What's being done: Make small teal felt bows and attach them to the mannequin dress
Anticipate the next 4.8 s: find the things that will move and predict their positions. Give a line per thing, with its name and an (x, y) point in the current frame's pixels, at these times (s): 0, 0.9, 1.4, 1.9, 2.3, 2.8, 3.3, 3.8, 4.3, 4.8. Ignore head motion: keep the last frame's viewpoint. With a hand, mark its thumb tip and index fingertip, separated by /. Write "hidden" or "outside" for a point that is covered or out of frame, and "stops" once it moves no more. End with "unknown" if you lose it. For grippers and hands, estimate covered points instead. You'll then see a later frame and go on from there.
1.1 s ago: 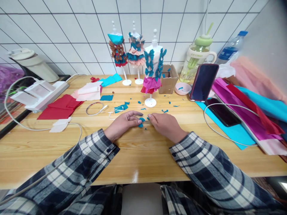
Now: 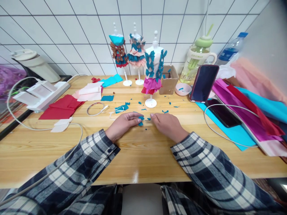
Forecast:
black thread snips: (148, 120) (151, 118) (152, 117) (156, 110) (154, 114) (152, 116) (151, 119) (151, 120) (150, 122) (147, 114)
small teal felt bow: (141, 121) (145, 124) (144, 122) (145, 118) (146, 121) (145, 122) (143, 121) (141, 121) (140, 122) (138, 115)
left hand: (143, 121)/(143, 117) (145, 120)/(144, 121) (145, 124)/(143, 123) (144, 120)/(144, 123) (144, 122)/(142, 122) (145, 124)/(144, 124) (143, 121)/(142, 122) (143, 122)/(143, 123) (143, 121)/(145, 123) (138, 115)/(138, 117)
right hand: (151, 115)/(155, 122) (149, 124)/(147, 124) (149, 123)/(148, 124) (148, 117)/(150, 115) (147, 119)/(148, 117) (146, 121)/(146, 119) (143, 127)/(140, 118) (144, 122)/(142, 118) (147, 122)/(143, 122) (147, 117)/(147, 121)

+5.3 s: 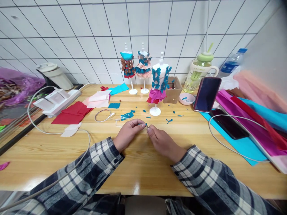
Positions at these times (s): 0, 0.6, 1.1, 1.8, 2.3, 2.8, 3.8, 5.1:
black thread snips: (148, 128) (149, 127) (151, 126) (159, 123) (155, 127) (158, 127) (156, 127) (162, 120)
right hand: (147, 130)/(149, 136) (148, 128)/(148, 134) (151, 124)/(153, 133) (155, 124)/(156, 127) (150, 128)/(149, 125) (151, 128)/(151, 127) (149, 130)/(151, 129) (165, 123)/(164, 122)

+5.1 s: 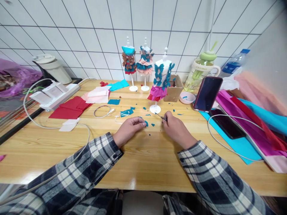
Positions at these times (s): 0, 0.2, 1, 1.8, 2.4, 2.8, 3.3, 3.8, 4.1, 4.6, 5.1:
black thread snips: (162, 118) (157, 119) (157, 118) (162, 123) (154, 126) (151, 127) (152, 127) (170, 126) (176, 125) (185, 124) (185, 124)
small teal felt bow: (146, 124) (147, 124) (147, 125) (148, 125) (149, 128) (149, 129) (149, 129) (139, 117) (132, 114) (131, 113) (127, 110)
bunch of teal felt scraps: hidden hidden hidden hidden hidden hidden hidden (152, 125) (152, 125) (151, 125) (155, 131)
left hand: (148, 124)/(145, 126) (148, 125)/(146, 126) (149, 126)/(146, 126) (149, 127)/(147, 128) (151, 129)/(148, 129) (151, 130)/(149, 130) (150, 130)/(149, 130) (139, 116)/(137, 117) (133, 114)/(132, 115) (132, 113)/(131, 114) (129, 111)/(128, 112)
right hand: (165, 121)/(164, 120) (159, 122)/(158, 119) (158, 122)/(153, 116) (154, 124)/(157, 124) (155, 123)/(155, 129) (153, 125)/(154, 130) (152, 126)/(153, 130) (161, 127)/(164, 128) (174, 125)/(172, 127) (156, 121)/(160, 114) (160, 122)/(161, 115)

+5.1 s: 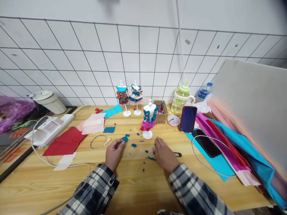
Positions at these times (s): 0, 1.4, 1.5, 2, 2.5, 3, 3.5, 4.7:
bunch of teal felt scraps: (150, 157) (139, 163) (139, 163) (144, 166) (133, 162) hidden hidden hidden
right hand: (154, 149)/(155, 140) (135, 155)/(135, 146) (142, 166)/(138, 155) (150, 185)/(155, 157) (134, 169)/(134, 152) (143, 174)/(135, 169) (154, 155)/(152, 155) (167, 127)/(166, 116)

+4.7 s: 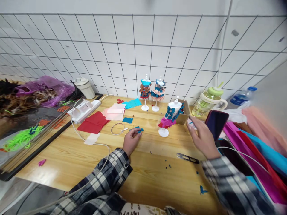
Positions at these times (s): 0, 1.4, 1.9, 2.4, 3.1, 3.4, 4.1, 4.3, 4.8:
black thread snips: (188, 158) (188, 158) (188, 158) (188, 158) (188, 158) (188, 158) (189, 152) (191, 151) (187, 150)
small teal felt bow: (140, 130) (141, 132) (141, 131) (141, 131) (141, 131) (141, 131) (158, 151) (165, 158) (165, 155)
bunch of teal felt scraps: hidden (161, 162) (161, 160) (172, 134) (184, 105) hidden hidden hidden hidden
left hand: (142, 133)/(141, 130) (143, 134)/(142, 131) (143, 133)/(142, 131) (142, 134)/(142, 131) (142, 134)/(142, 131) (142, 134)/(142, 130) (154, 151)/(157, 151) (158, 159)/(166, 159) (124, 131)/(121, 124)
right hand: (189, 127)/(189, 116) (157, 174)/(160, 155) (160, 168)/(157, 148) (159, 154)/(156, 155) (188, 106)/(185, 104) (191, 111)/(188, 107) (187, 153)/(186, 149) (190, 151)/(188, 148) (188, 153)/(185, 153)

